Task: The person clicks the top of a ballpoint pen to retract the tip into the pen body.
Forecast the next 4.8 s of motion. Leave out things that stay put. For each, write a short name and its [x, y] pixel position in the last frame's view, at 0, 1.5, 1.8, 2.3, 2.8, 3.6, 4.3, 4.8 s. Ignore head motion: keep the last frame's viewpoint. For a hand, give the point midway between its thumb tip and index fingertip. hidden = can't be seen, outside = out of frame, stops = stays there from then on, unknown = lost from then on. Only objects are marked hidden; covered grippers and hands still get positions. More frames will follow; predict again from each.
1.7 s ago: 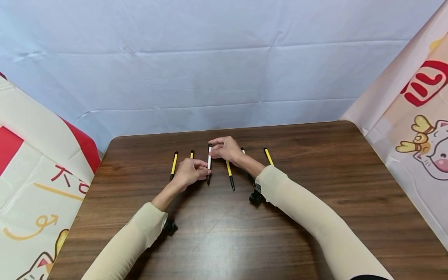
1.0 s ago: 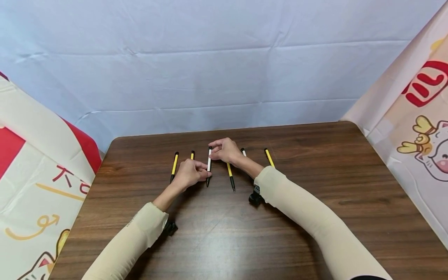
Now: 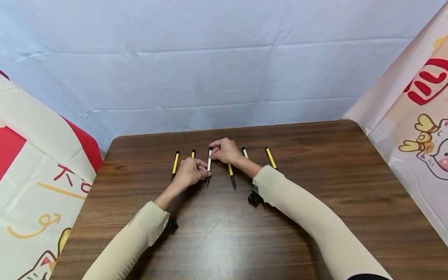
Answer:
white ballpoint pen with black grip: [209, 166] [209, 157] stops
left hand: [215, 171] [219, 165] [223, 166] [231, 171] [235, 176] stops
right hand: [214, 152] [221, 147] [225, 145] [231, 146] [232, 151] [231, 153] stops

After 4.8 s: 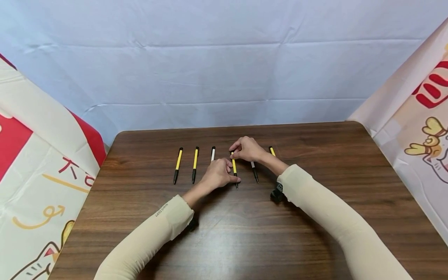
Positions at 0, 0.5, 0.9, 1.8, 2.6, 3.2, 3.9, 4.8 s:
left hand: [241, 174] [241, 174] [240, 173] [240, 167] stops
right hand: [235, 154] [235, 152] [236, 150] [236, 143] stops

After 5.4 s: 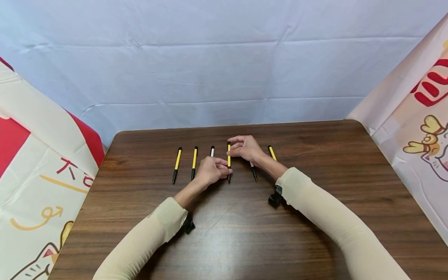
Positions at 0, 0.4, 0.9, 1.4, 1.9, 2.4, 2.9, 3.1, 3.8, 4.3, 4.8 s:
left hand: [236, 169] [237, 170] [236, 171] [234, 172] [234, 172] [235, 167] [241, 163] [244, 164] [255, 168] [258, 169] [259, 170]
right hand: [232, 147] [232, 148] [232, 149] [231, 150] [231, 150] [232, 149] [240, 143] [243, 142] [250, 143] stops

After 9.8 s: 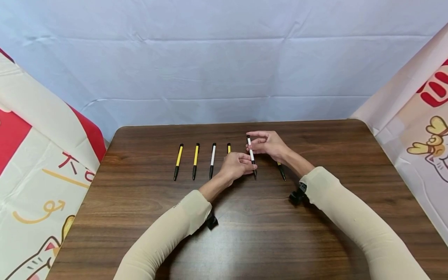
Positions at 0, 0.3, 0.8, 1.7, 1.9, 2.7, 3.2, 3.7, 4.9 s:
left hand: [260, 164] [261, 165] [260, 167] [258, 168] [258, 168] [257, 167] [257, 163] [268, 162] [287, 171]
right hand: [253, 140] [253, 141] [253, 144] [253, 145] [252, 146] [252, 146] [259, 142] [269, 138] [277, 144]

